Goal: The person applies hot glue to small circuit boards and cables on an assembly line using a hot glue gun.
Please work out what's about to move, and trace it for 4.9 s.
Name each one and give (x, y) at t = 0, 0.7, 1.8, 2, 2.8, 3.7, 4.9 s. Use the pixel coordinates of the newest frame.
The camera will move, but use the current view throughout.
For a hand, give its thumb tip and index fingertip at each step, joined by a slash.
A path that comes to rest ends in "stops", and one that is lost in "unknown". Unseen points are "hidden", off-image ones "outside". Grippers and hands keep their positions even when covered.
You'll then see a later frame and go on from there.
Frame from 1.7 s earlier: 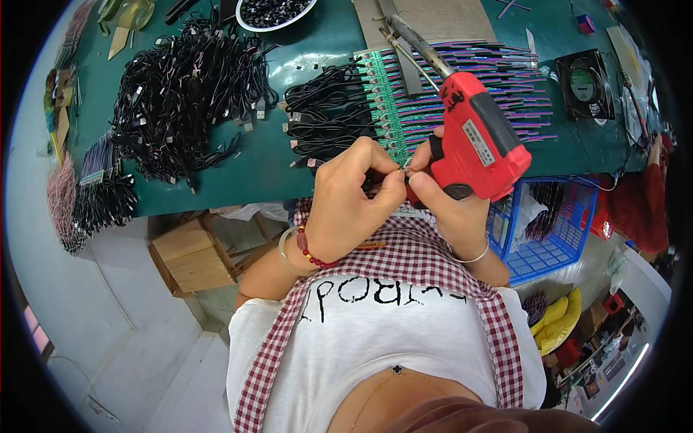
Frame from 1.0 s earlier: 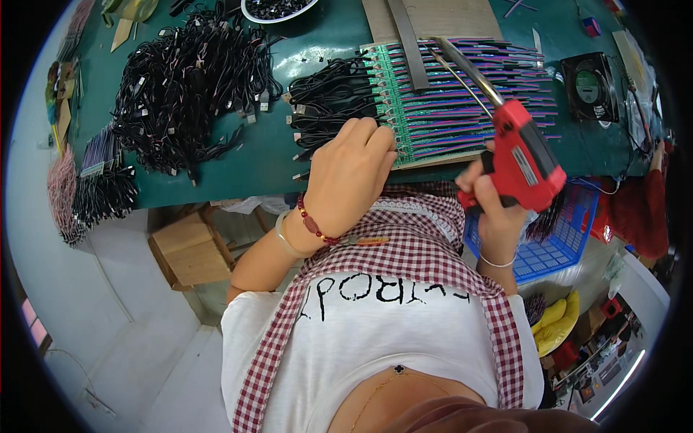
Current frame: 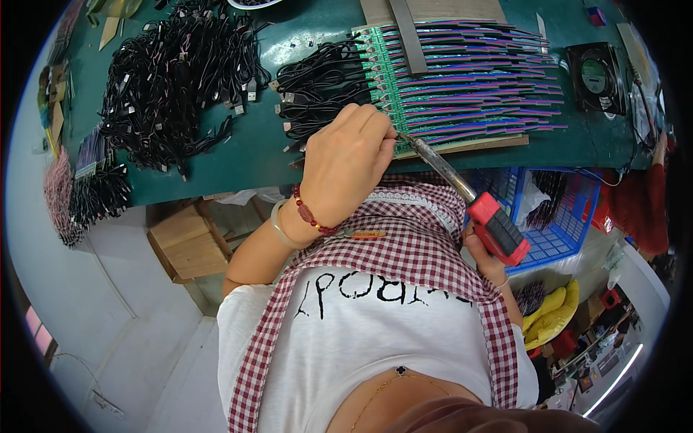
red soldering gun: (489, 220) (491, 220) (496, 220) (496, 221) (509, 221) (550, 188) (493, 129)
black USB cable: (298, 163) (300, 164) (298, 164) (299, 165) hidden (324, 155) (324, 155)
black USB cable: hidden hidden hidden hidden hidden (233, 54) (382, 186)
right hand: (463, 238)/(468, 229) (463, 239)/(468, 230) (465, 240)/(471, 230) (465, 241)/(470, 232) (477, 239)/(482, 213) (527, 204)/(524, 175) (436, 162)/(458, 124)

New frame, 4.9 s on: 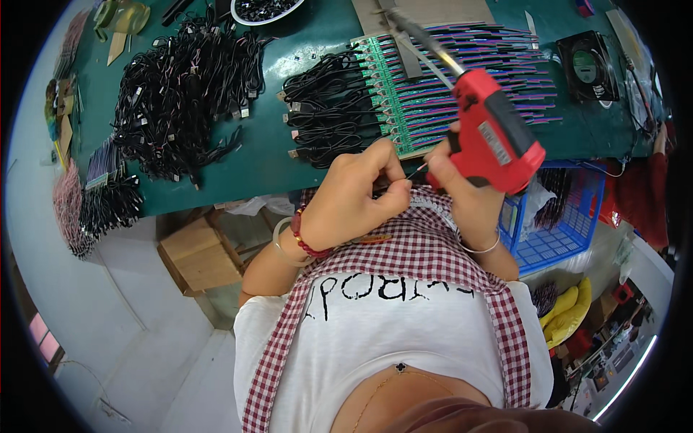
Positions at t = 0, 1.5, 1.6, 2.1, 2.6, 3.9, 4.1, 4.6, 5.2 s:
red soldering gun: (487, 126) (475, 126) (474, 127) (466, 123) (514, 206) (496, 224) (507, 225) (506, 225) (501, 227)
black USB cable: (386, 186) (384, 187) (384, 186) (404, 170) (310, 168) stops
left hand: (401, 186)/(389, 181) (400, 179)/(393, 179) (397, 177)/(393, 176) (393, 171)/(395, 164) (389, 154)/(387, 151) stops
right hand: (435, 161)/(454, 124) (423, 173)/(426, 154) (421, 175)/(427, 152) (427, 174)/(428, 155) (490, 231)/(489, 197) (469, 243)/(473, 236) (477, 244)/(481, 234) (477, 245)/(479, 235) (473, 246)/(476, 241)

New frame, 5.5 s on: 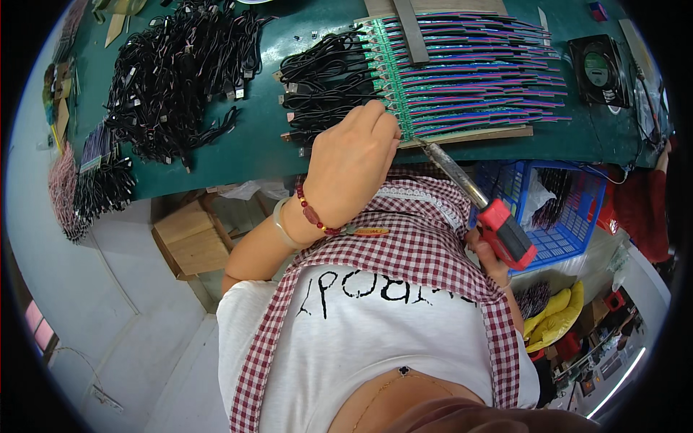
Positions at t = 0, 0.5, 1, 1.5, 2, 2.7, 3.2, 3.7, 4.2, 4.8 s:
red soldering gun: (500, 225) (523, 210) (520, 48) (494, 40) (491, 40) (496, 40) (503, 37) (502, 40) stops
black USB cable: (305, 152) (304, 150) (331, 154) stops
left hand: (393, 139)/(391, 135) (391, 138)/(391, 134) (368, 39)/(350, 12) (388, 41)/(367, 45) (382, 38)/(371, 43) (378, 42)/(375, 40) (379, 56)/(377, 42) stops
right hand: (470, 243)/(474, 234) (497, 230)/(494, 200) (507, 70)/(485, 41) (475, 59)/(462, 36) (467, 56)/(457, 36) (476, 57)/(462, 39) (487, 57)/(467, 33) (484, 57)/(467, 36) (478, 58)/(466, 36) (473, 57)/(462, 36)

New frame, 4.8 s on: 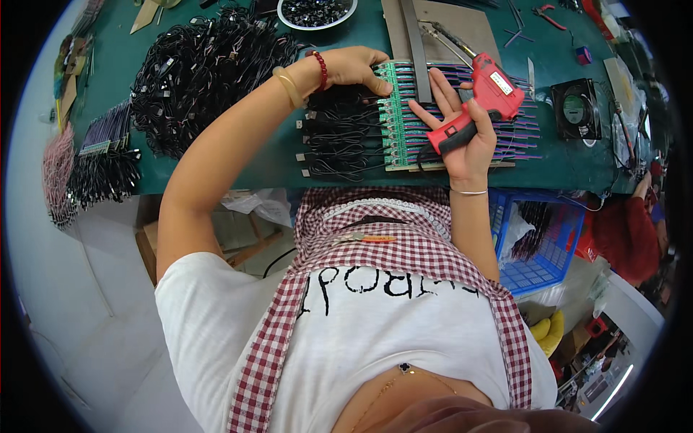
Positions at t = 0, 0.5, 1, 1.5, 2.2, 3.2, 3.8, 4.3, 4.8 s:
red soldering gun: (493, 89) (495, 88) (494, 86) (504, 98) (497, 91) (531, 85) (530, 105) (539, 103) (543, 117)
green circuit board strip with purple wires and black USB cables: (393, 115) (395, 112) (393, 112) (392, 116) (392, 116) (366, 107) (44, 216) (46, 216) (67, 169)
long flat gray metal bar: (416, 47) (416, 47) (416, 47) (416, 47) (416, 47) (433, 32) stops
left hand: (395, 94)/(394, 82) (387, 84)/(379, 77) (390, 81)/(385, 75) (409, 156)/(383, 96) (382, 79)/(373, 65) (354, 83)/(355, 73) (50, 202)/(53, 189) (46, 220)/(48, 221) (67, 172)/(61, 173)
right hand: (473, 101)/(465, 84) (477, 99)/(469, 82) (478, 98)/(467, 79) (488, 115)/(480, 94) (473, 107)/(467, 85) (515, 97)/(505, 80) (515, 116)/(504, 94) (532, 122)/(516, 97) (529, 123)/(503, 97)

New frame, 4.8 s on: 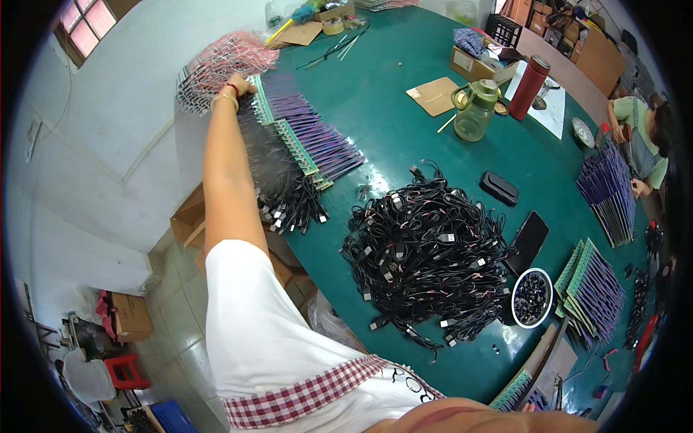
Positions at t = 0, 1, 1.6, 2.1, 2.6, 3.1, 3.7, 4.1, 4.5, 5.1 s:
red soldering gun: (540, 431) outside (539, 413) (538, 418) (538, 417) (543, 415) (540, 416) (540, 415) (541, 430) outside
green circuit board strip with purple wires and black USB cables: (262, 101) (309, 146) stops
green circuit board strip with purple wires: (520, 394) (520, 394) (520, 394) (506, 400) (503, 403) (509, 405) (508, 405) (509, 406) (515, 407) (515, 407)
left hand: (251, 90)/(245, 79) (284, 114)/(276, 106) (482, 349)/(494, 337) (499, 378)/(504, 357) (495, 375)/(491, 365) (496, 377)/(490, 372) (497, 377)/(490, 373) (497, 377)/(490, 373) (529, 309)/(528, 302) (534, 280)/(532, 277)
right hand: (532, 430)/(535, 407) outside/(533, 426) (524, 415)/(534, 402) (524, 418)/(533, 407) (526, 418)/(533, 406) (528, 418)/(536, 406) (527, 418)/(534, 406) (527, 417)/(534, 406) outside/(535, 423) outside/(540, 427)

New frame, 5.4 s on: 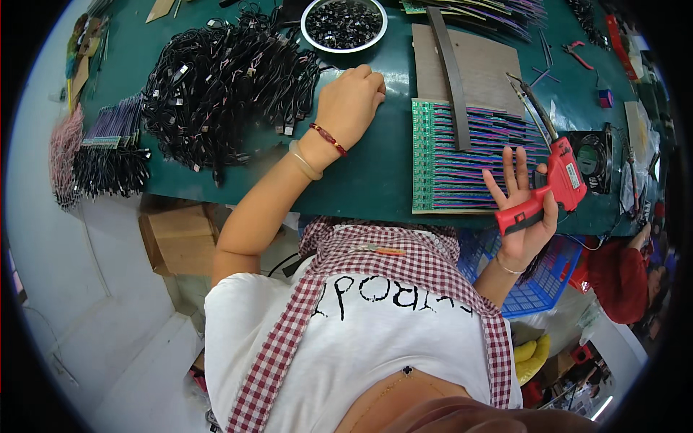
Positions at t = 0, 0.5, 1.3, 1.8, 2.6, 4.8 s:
red soldering gun: (567, 177) (564, 173) (555, 166) (507, 164) (520, 169) (494, 186)
left hand: (381, 91)/(378, 89) (377, 86)/(373, 83) (388, 131)/(395, 122) (442, 197)/(449, 191) (406, 114)/(402, 118) (407, 106)/(402, 111)

